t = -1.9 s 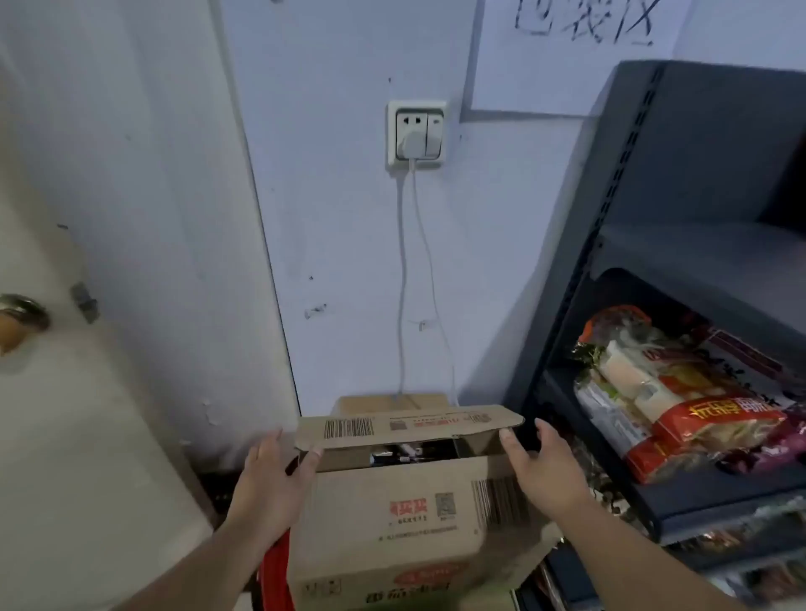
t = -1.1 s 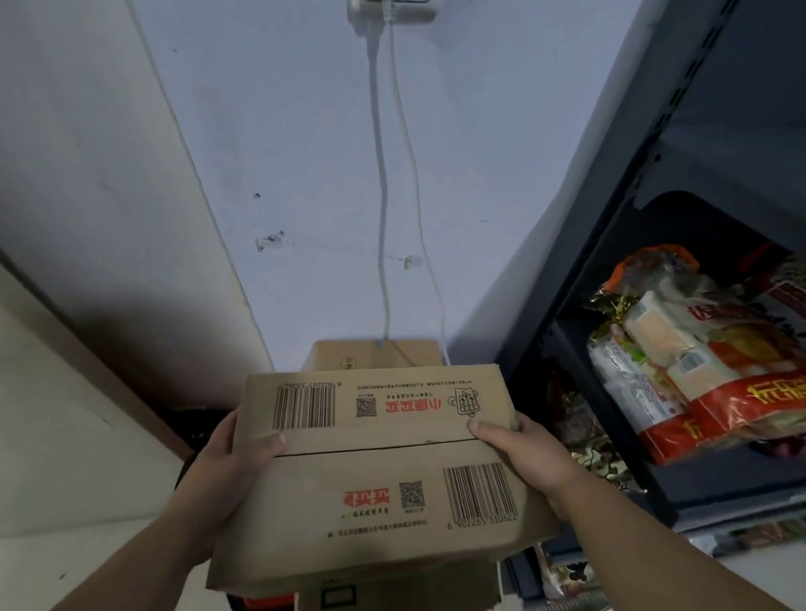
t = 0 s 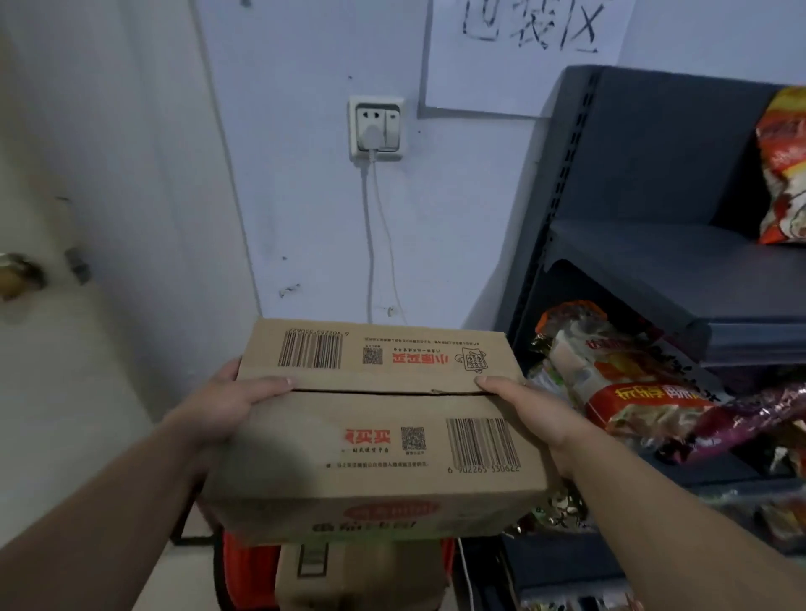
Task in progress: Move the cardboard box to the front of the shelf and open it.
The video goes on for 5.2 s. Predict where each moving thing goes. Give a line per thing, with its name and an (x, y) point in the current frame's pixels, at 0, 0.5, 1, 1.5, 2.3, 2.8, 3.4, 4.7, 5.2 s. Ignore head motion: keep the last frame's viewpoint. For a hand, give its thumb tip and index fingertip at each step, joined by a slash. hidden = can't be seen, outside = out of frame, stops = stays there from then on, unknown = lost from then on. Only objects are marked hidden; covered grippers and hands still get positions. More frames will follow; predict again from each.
brown cardboard box: (378, 426) outside hidden hidden hidden hidden hidden hidden hidden
left hand: (295, 380)/(289, 365) outside unknown
right hand: (476, 376)/(475, 385) (373, 490)/(363, 503) unknown

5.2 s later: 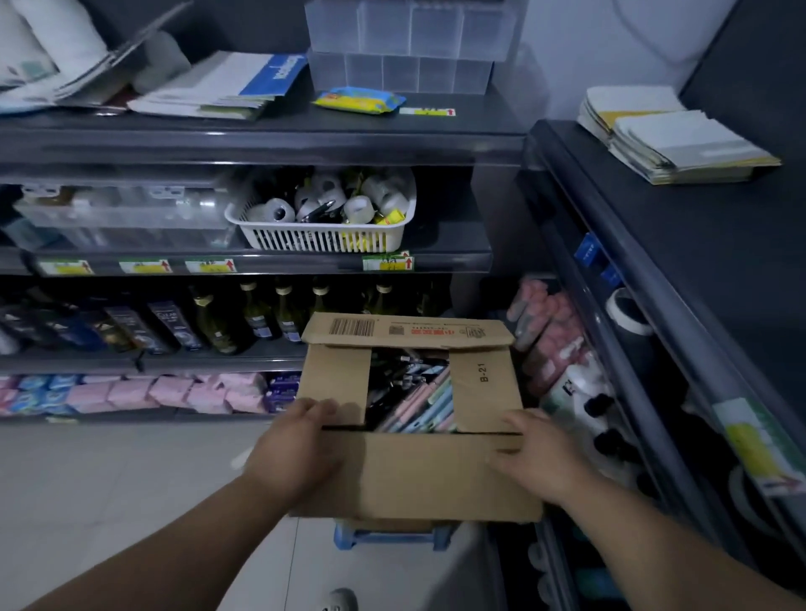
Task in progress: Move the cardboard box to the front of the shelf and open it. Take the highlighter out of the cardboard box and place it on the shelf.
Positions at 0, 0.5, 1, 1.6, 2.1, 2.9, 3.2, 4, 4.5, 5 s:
brown cardboard box: (413, 418) (410, 414) (410, 405) (397, 406) (389, 387) (396, 386) stops
left hand: (341, 451)/(335, 396) (384, 416)/(381, 412) (272, 400)/(282, 399) (348, 410)/(323, 336) (357, 355)/(341, 295) (372, 386)/(372, 352) (375, 390)/(350, 357) (394, 384)/(365, 368) (380, 403)/(363, 379) (383, 373)/(374, 345)
right hand: (481, 453)/(495, 420) (452, 412)/(468, 379) (539, 428)/(547, 380) (436, 397)/(475, 343) (425, 359)/(445, 304) (447, 395)/(458, 376) (445, 404)/(464, 388) (416, 380)/(457, 388) (428, 400)/(431, 400) (429, 376)/(441, 377)

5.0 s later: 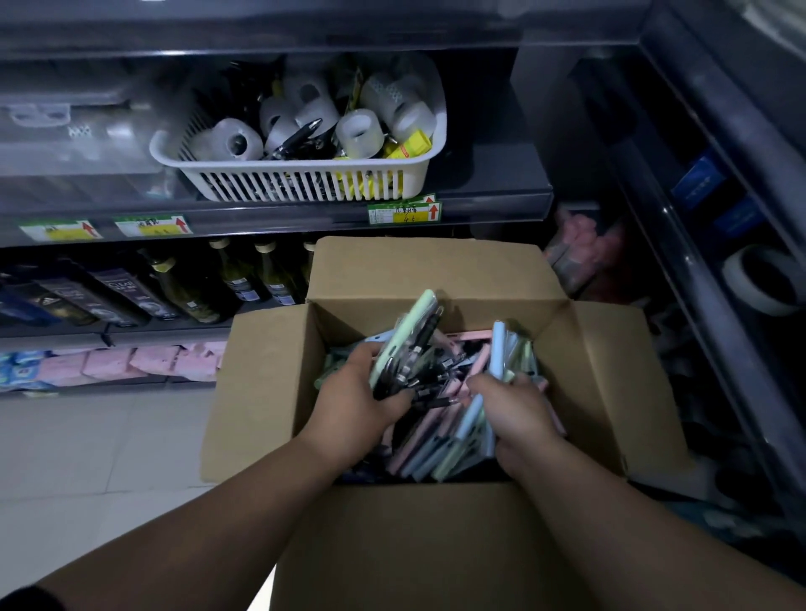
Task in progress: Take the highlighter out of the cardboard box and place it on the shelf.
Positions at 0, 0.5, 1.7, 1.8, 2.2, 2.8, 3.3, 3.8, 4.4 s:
bunch of blue and green highlighters: (489, 391) (507, 394) outside hidden hidden hidden hidden hidden hidden
pair of green highlighters: (403, 343) (422, 340) outside outside hidden hidden hidden hidden hidden
black pen with silver trim: (421, 346) (432, 360) outside outside hidden hidden hidden hidden hidden
left hand: (411, 387)/(395, 346) (442, 389)/(427, 362) outside outside unknown
right hand: (470, 378)/(482, 372) (471, 370)/(484, 379) outside outside unknown

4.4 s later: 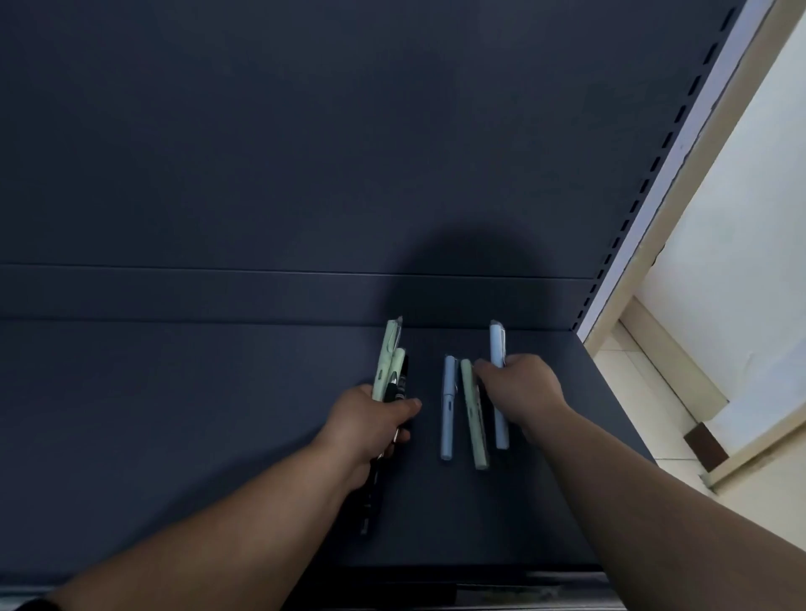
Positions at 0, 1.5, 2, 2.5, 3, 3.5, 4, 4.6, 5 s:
bunch of blue and green highlighters: (475, 403) (460, 412) stops
pair of green highlighters: (388, 365) (477, 357) (501, 402) (510, 429) (502, 429) stops
black pen with silver trim: (399, 393) (428, 405) (421, 391) (431, 393) (434, 379) (388, 359) (326, 349) (270, 429) (274, 426)
black pen with silver trim: (377, 464) (378, 456) (379, 455) (392, 455) (381, 443) (320, 390) (245, 423) (239, 422) (256, 418)
left hand: (420, 396)/(406, 395) (444, 402)/(436, 403) (424, 396)/(420, 397) (432, 396)/(428, 402) (426, 384)/(429, 388) (321, 334)/(337, 339) (293, 468)/(291, 403) (247, 449)/(263, 418) (270, 441)/(286, 410)
right hand: (480, 359)/(490, 383) (492, 326)/(486, 335) (500, 352)/(502, 369) (487, 389)/(518, 386) (464, 352)/(481, 353) (404, 332)/(398, 334) (333, 335)/(331, 333) (289, 430)/(314, 379) (291, 436)/(291, 398)

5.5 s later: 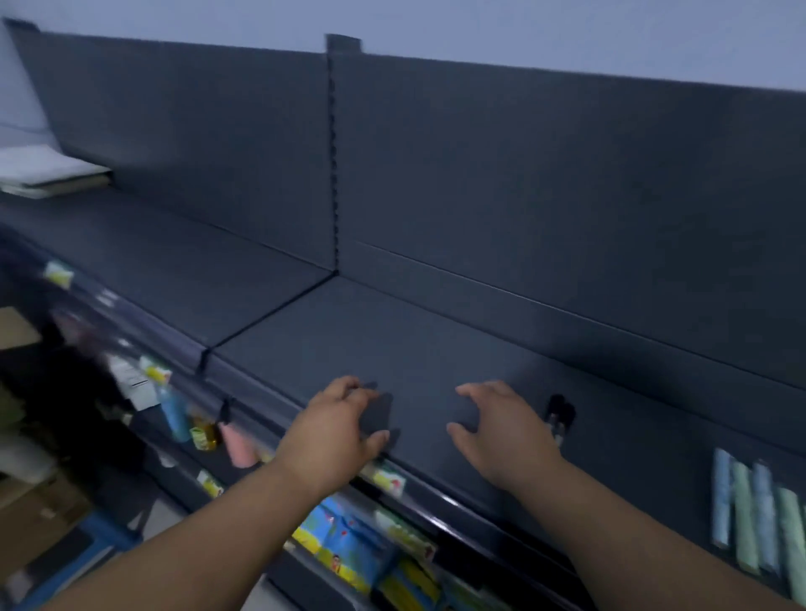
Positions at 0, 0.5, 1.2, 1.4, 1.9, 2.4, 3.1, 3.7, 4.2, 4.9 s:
left hand: (389, 424)/(378, 379) outside outside outside outside outside outside outside outside outside
right hand: (446, 415)/(454, 376) (55, 531)/(86, 481) outside outside outside outside outside outside outside outside

